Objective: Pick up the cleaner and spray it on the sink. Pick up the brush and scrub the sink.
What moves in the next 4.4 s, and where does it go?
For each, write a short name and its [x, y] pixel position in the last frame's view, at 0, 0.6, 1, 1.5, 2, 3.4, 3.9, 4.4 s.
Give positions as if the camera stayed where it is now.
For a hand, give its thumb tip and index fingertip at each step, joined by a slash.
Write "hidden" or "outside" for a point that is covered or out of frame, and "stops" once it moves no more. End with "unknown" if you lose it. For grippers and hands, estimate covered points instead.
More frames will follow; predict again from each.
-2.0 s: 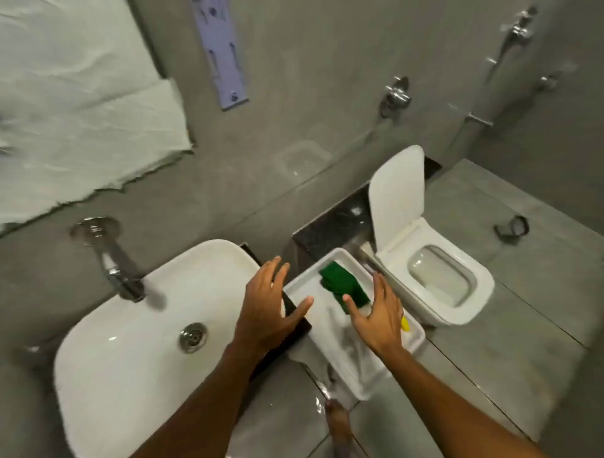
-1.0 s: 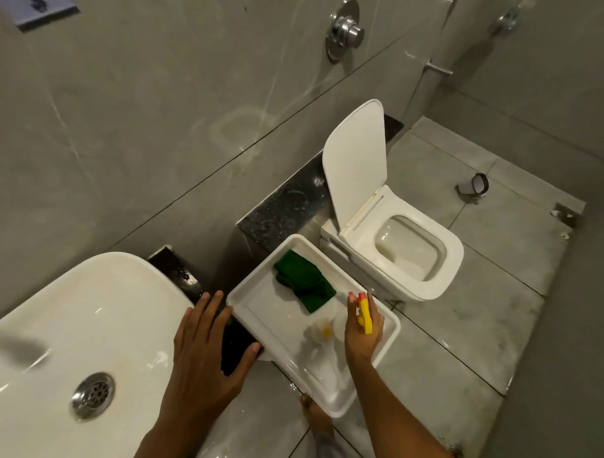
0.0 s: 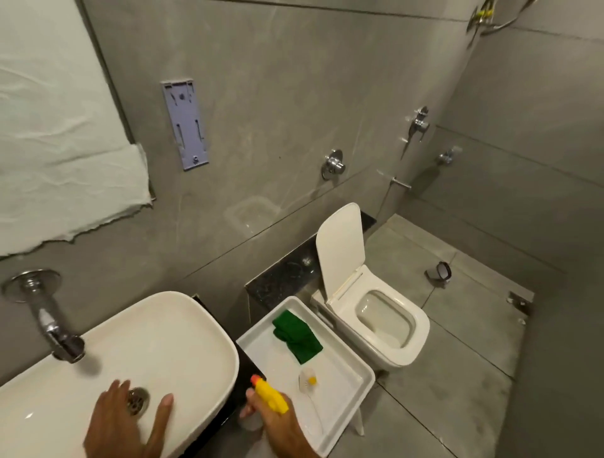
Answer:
spray bottle with yellow trigger head: [266, 427] outside outside outside outside [278, 441] [328, 384] [343, 375]
left hand: [177, 394]/[137, 402] outside outside outside outside [141, 397]/[116, 400] [261, 353]/[236, 328] [260, 351]/[235, 331]
right hand: [246, 403]/[243, 394] outside outside [188, 438]/outside outside [251, 398]/[258, 384] [316, 356]/[320, 356] [332, 351]/[334, 350]

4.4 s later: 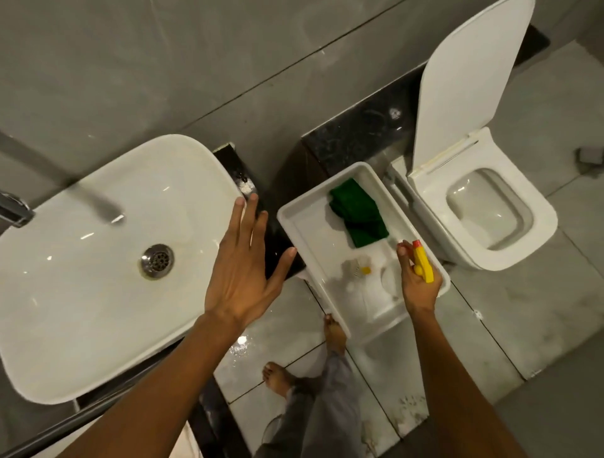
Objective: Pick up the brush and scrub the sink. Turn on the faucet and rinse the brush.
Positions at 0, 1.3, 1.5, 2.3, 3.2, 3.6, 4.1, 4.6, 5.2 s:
white and yellow scrub brush: [362, 281] [343, 271] [325, 239] [150, 275] [126, 228] [226, 240] [96, 285] [177, 244] [127, 259]
chrome faucet handle: [13, 210] [13, 210] [13, 210] [13, 210] [13, 210] [13, 210] [13, 210] [13, 210] outside
left hand: [292, 246]/[262, 209] [282, 249]/[254, 208] [212, 258]/[182, 226] [16, 318]/[3, 312] [22, 317]/[8, 308] [19, 318]/[4, 312] [21, 318]/[9, 314] [9, 319]/[9, 310] outside
right hand: [401, 250]/[404, 247] [343, 284]/[341, 293] [325, 258]/[315, 264] [147, 288]/[170, 281] [131, 246]/[151, 244] [232, 239]/[242, 231] [106, 297]/[117, 307] [175, 265]/[194, 268] [116, 280]/[152, 290]

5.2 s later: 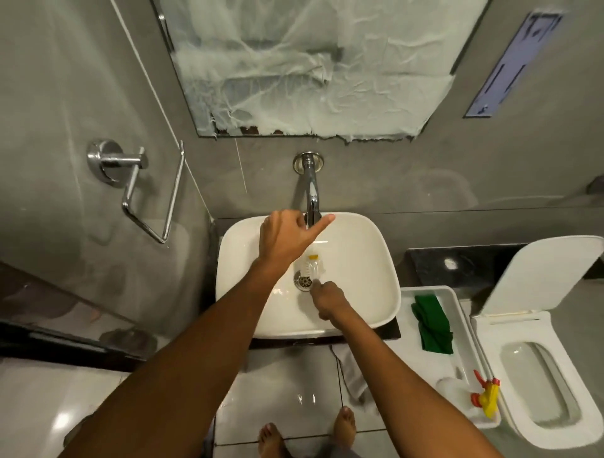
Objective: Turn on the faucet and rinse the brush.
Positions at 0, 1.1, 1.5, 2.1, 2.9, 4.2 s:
white and yellow scrub brush: [314, 270] [315, 272] [313, 266] [313, 272] [320, 267] [428, 329]
left hand: [330, 214]/[298, 238] [318, 225]/[305, 227] [316, 223]/[310, 211] [317, 223]/[312, 216] [322, 218]/[305, 219] [426, 308]/[411, 281]
right hand: [317, 279]/[318, 296] [321, 284]/[322, 297] [318, 277]/[309, 291] [318, 283]/[310, 298] [323, 275]/[319, 292] [433, 343]/[424, 344]

